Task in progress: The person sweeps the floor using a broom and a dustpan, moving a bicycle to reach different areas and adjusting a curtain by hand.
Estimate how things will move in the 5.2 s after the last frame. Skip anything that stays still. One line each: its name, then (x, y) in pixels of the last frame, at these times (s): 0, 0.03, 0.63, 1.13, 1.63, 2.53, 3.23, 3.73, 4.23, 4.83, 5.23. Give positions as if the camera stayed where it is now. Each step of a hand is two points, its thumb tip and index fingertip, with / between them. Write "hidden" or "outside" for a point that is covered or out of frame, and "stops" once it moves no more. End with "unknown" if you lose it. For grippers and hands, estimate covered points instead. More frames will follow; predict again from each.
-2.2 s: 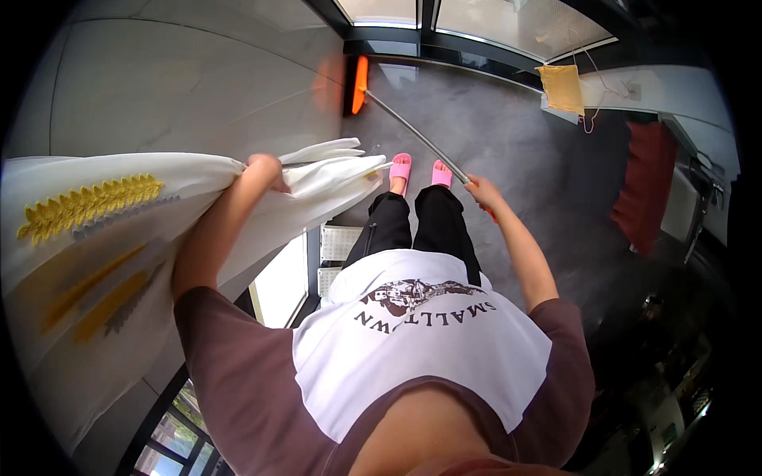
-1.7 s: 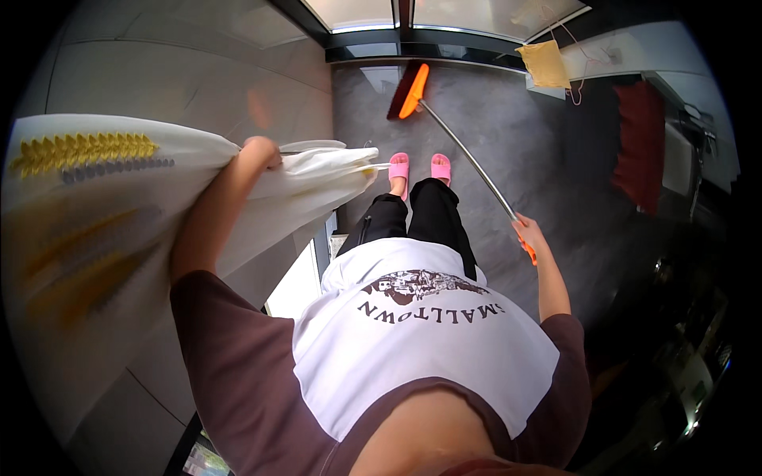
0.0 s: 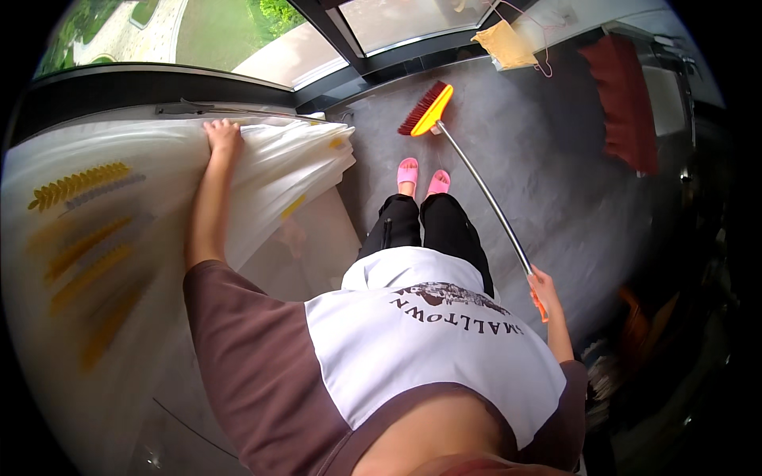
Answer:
orange broom with metal handle: (474, 175) (475, 176) (464, 166) (483, 188) (480, 193) (446, 194) (499, 206) (495, 169) (475, 148) (504, 219) (485, 222)
white curtain with yellow leaf pattern: (149, 226) (153, 225) (151, 220) (170, 202) (164, 194) (176, 216) (187, 231) (246, 180) stops
left hand: (241, 139)/(237, 134) (245, 141)/(238, 137) (263, 146)/(256, 142) (297, 188)/(291, 147) (293, 190)/(298, 149) (313, 200)/(306, 161) (323, 182)/(315, 165) (370, 221)/(367, 209) (327, 257)/(325, 251) (352, 208)/(350, 200) (363, 244)/(360, 240)
right hand: (532, 278)/(531, 267) (530, 277)/(530, 266) (521, 242)/(521, 231) (509, 281)/(510, 270) (479, 278)/(481, 270) (501, 268)/(497, 257) (531, 283)/(532, 273) (506, 247)/(506, 237) (459, 210)/(464, 204) (485, 298)/(490, 290) (508, 308)/(513, 296)

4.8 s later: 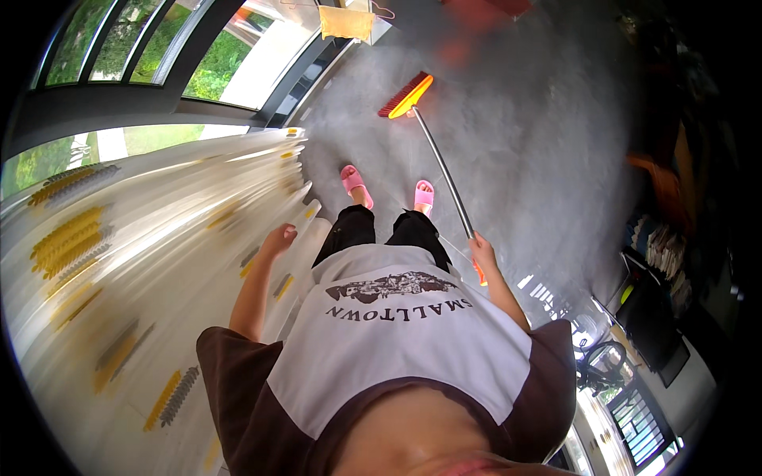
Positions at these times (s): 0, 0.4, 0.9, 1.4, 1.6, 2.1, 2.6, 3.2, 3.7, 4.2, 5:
orange broom with metal handle: (441, 161) (414, 173) (406, 162) (507, 114) (537, 113) (481, 151) (440, 186) (545, 150) (530, 128) (464, 120) (585, 136)
left hand: (298, 235)/(295, 230) (330, 261)/(328, 258) (382, 304)/(382, 302) (379, 292)/(377, 290) (378, 286)/(377, 285) (374, 283)/(373, 281) (368, 290)/(368, 287) (364, 279)/(364, 276) (360, 268)/(360, 265) (347, 241)/(347, 242) (422, 182)/(418, 186)
right hand: (471, 242)/(473, 233) (492, 237)/(491, 223) (480, 155)/(472, 149) (572, 138)/(569, 138) (594, 142)/(592, 139) (567, 174)/(563, 165) (501, 184)/(497, 180) (602, 190)/(601, 184) (596, 172)/(593, 164) (526, 140)/(523, 140) (623, 183)/(622, 184)

